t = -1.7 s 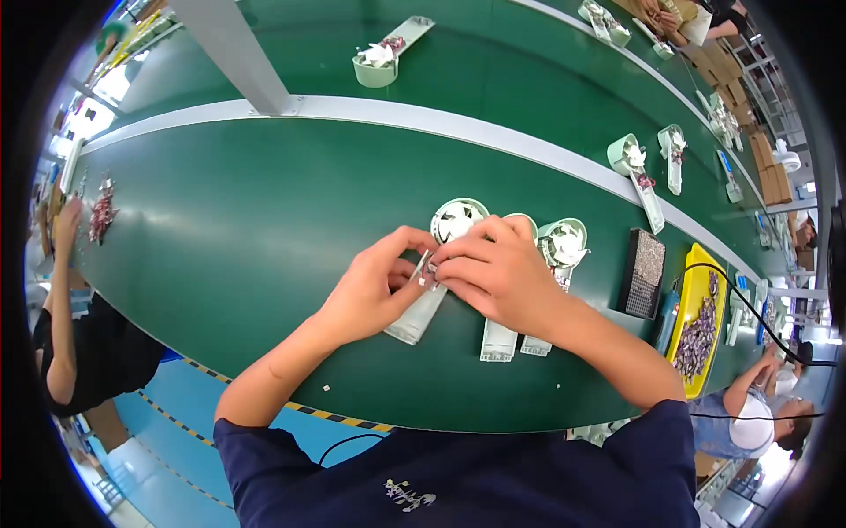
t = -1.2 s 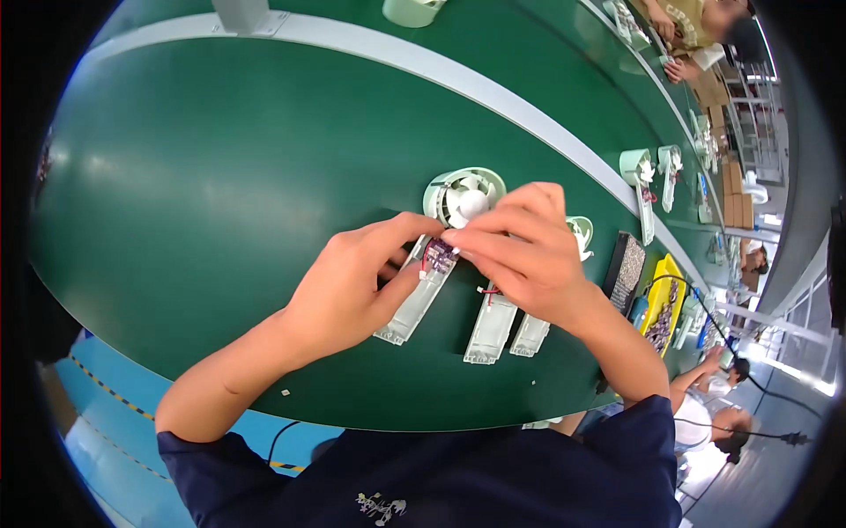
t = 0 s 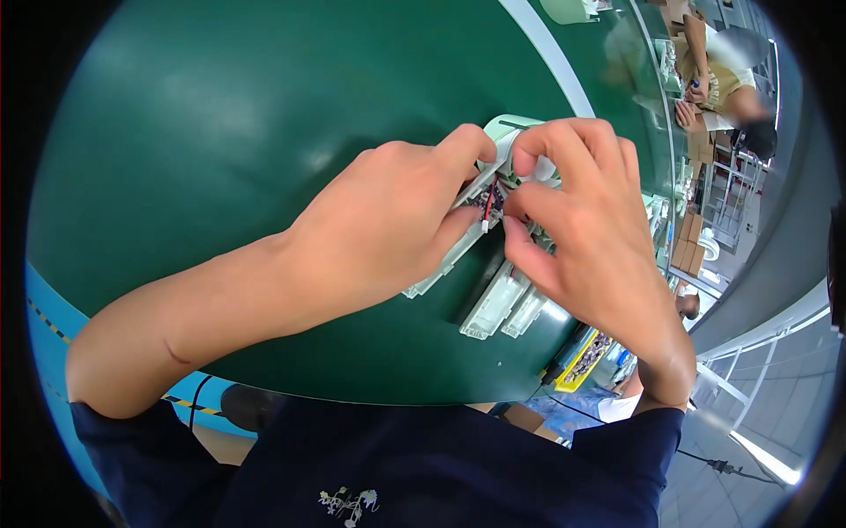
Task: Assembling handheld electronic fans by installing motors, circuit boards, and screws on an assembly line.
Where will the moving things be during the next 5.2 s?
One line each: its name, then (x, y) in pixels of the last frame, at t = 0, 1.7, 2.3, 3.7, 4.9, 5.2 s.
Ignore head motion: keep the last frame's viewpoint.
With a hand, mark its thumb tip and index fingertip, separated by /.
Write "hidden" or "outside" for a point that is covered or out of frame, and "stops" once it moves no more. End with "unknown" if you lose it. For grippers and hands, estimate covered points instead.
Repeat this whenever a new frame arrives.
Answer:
mint green handheld fan assembly: (477, 211) (435, 151) (443, 121) (440, 60) outside outside
left hand: (457, 211)/(479, 161) (436, 170)/(435, 144) (450, 152)/(460, 118) (435, 122)/(455, 76) (387, 61)/(390, 49) outside
right hand: (526, 224)/(530, 211) (486, 170)/(457, 135) (506, 140)/(494, 114) (498, 115)/(503, 100) (530, 43)/(532, 22) (549, 101)/(547, 87)

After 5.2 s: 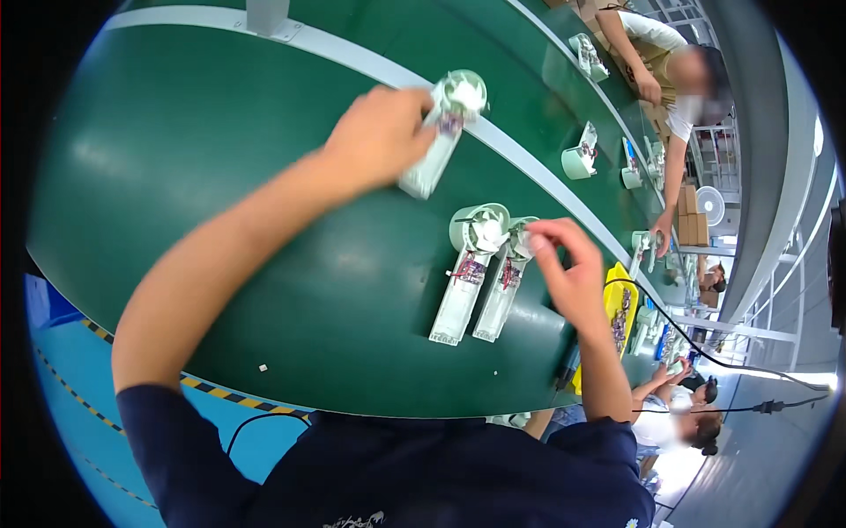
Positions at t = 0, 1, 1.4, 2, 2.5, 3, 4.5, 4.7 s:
mint green handheld fan assembly: (447, 129) (526, 109) stops
mint green handheld fan assembly: (469, 271) (401, 263) (391, 265) (358, 259) (365, 266) (370, 270) (366, 267) (359, 257)
left hand: (432, 132)/(421, 121) (392, 287)/(397, 239) (371, 285)/(382, 243) (346, 275)/(351, 238) (357, 282)/(361, 240) (360, 283)/(381, 216) (361, 273)/(352, 258) (350, 264)/(346, 249)
right hand: (536, 239)/(532, 227) (443, 256)/(440, 245) (433, 286)/(428, 273) (398, 279)/(394, 268) (407, 278)/(397, 260) (409, 276)/(391, 268) (397, 256)/(390, 238) (397, 248)/(387, 230)

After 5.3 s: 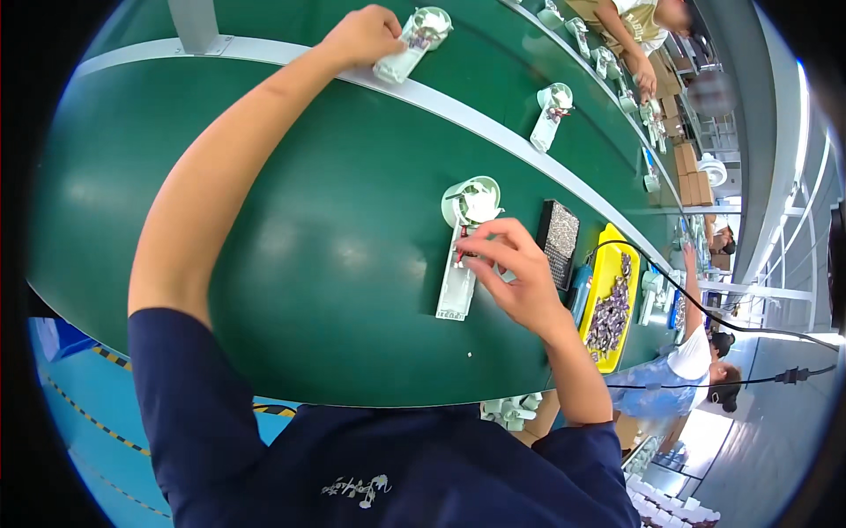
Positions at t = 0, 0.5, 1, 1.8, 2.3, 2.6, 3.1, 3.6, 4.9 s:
mint green handheld fan assembly: (464, 246) (445, 240) (428, 235) (404, 225) (381, 215) (375, 207) (378, 201) (363, 195) (378, 79)
left hand: (394, 49)/(391, 38) (410, 239)/(425, 208) (402, 268)/(425, 226) (384, 251)/(401, 214) (367, 240)/(382, 198) (359, 239)/(375, 193) (359, 240)/(377, 186) (352, 233)/(368, 173) (367, 110)/(384, 78)
right hand: (475, 264)/(465, 245) (444, 264)/(440, 254) (462, 234)/(458, 221) (442, 235)/(434, 221) (432, 233)/(411, 208) (409, 238)/(396, 224) (417, 218)/(408, 202) (401, 196)/(399, 185) (375, 100)/(403, 84)

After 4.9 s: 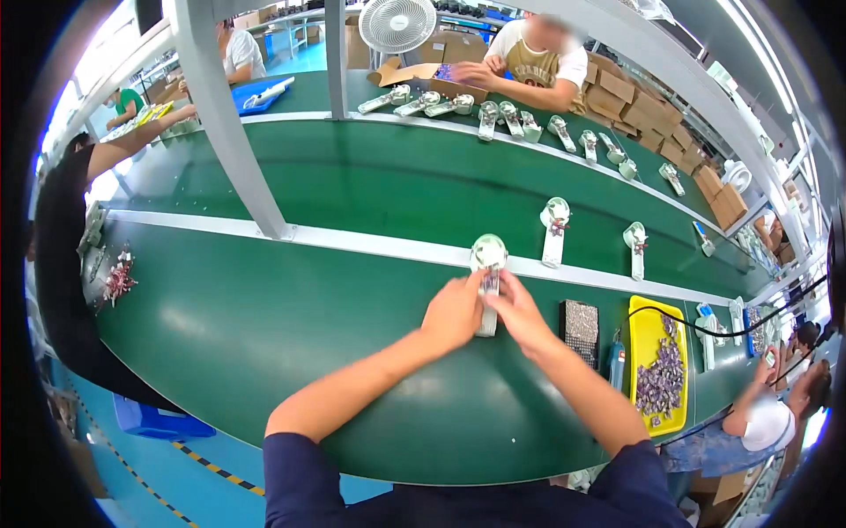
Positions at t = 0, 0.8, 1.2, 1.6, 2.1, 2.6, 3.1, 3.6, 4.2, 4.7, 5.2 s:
mint green handheld fan assembly: (488, 281) (508, 213) (508, 213) (508, 213) (508, 213) (508, 213) hidden hidden hidden hidden hidden
mint green handheld fan assembly: (418, 103) (424, 104) (401, 147) (387, 258) (389, 307) (382, 316) (390, 324) (401, 332) (403, 335) (381, 331) (380, 336)
left hand: (479, 300)/(483, 270) (421, 132)/(401, 111) (395, 172)/(397, 175) (406, 301)/(406, 299) (416, 330)/(415, 301) (420, 351)/(415, 326) (415, 339)/(417, 331) (421, 342)/(421, 334) (423, 342)/(423, 335) (423, 343)/(419, 331) (425, 347)/(419, 325)
right hand: (486, 293)/(495, 268) (471, 379)/(470, 366) (473, 363)/(472, 353) (414, 258)/(413, 240) (426, 315)/(423, 308) (436, 325)/(432, 319) (442, 335)/(439, 329) (459, 341)/(446, 336) (459, 342)/(447, 336) (451, 336)/(435, 325) (438, 345)/(428, 339)

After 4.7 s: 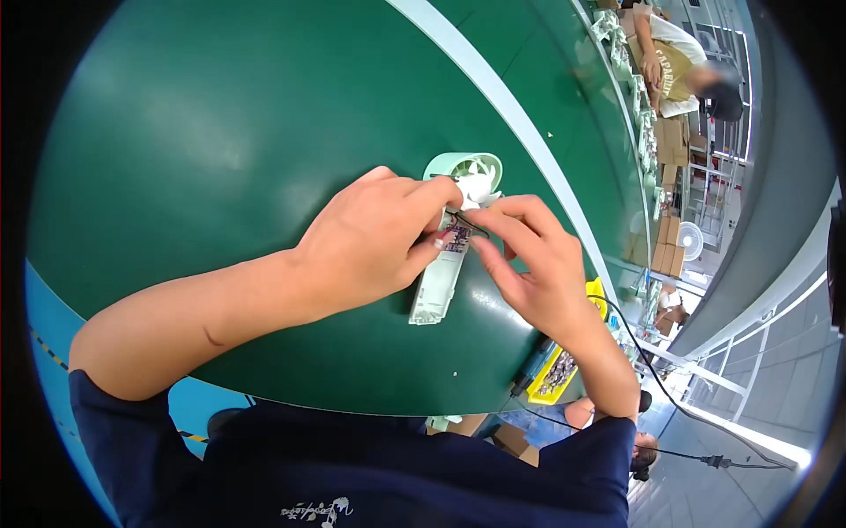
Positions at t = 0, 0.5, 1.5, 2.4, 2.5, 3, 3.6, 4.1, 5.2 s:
mint green handheld fan assembly: (453, 238) (447, 245) (449, 249) (450, 247) (451, 245) (454, 251) (458, 254) (456, 238) (613, 159)
left hand: (435, 236)/(443, 217) (435, 244)/(452, 209) (437, 243)/(436, 239) (431, 259)/(449, 227) (434, 257)/(450, 228) (435, 254)/(449, 220) (440, 252)/(471, 199) (415, 231)/(443, 193) (406, 247)/(418, 235)
right hand: (478, 246)/(472, 222) (457, 251)/(451, 238) (474, 250)/(468, 235) (475, 252)/(477, 243) (477, 253)/(479, 242) (480, 261)/(475, 242) (486, 254)/(473, 233) (427, 266)/(493, 220) outside

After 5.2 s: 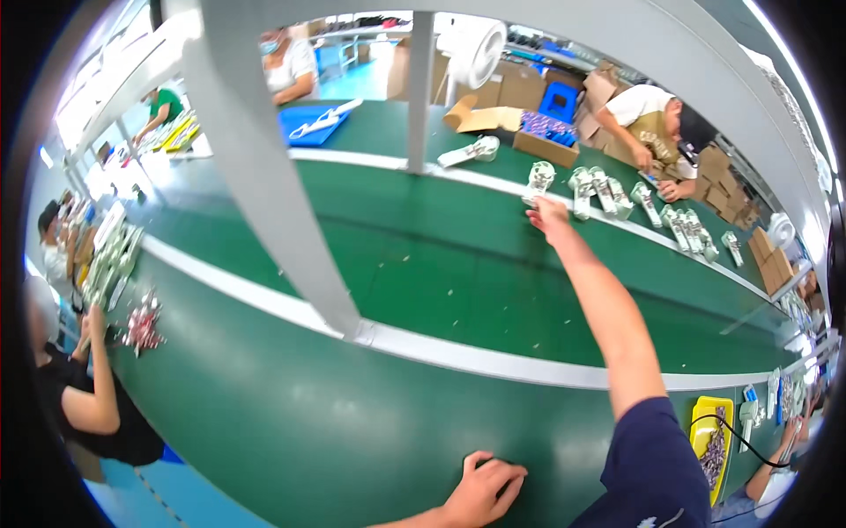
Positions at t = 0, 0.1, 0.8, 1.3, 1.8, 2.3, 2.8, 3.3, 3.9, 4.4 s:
mint green handheld fan assembly: (538, 183) (534, 204) (520, 474) (517, 474) (522, 480) (525, 482) (524, 483) (520, 486) (487, 495) (464, 501)
left hand: (519, 480)/(524, 471) (515, 474)/(517, 467) (503, 475)/(521, 452) (508, 482)/(517, 475) (507, 478)/(515, 473) (520, 483)/(525, 472) (517, 479)/(519, 474) (511, 489)/(523, 476) (505, 487)/(505, 471) (506, 481)/(505, 460)
right hand: (535, 196)/(529, 197) (535, 225)/(529, 224) (534, 515)/(529, 496) (521, 489)/(518, 483) (535, 479)/(530, 471) (535, 476)/(531, 469) (534, 475)/(533, 471) (547, 483)/(543, 481) (525, 484)/(525, 477) (528, 475)/(527, 469)

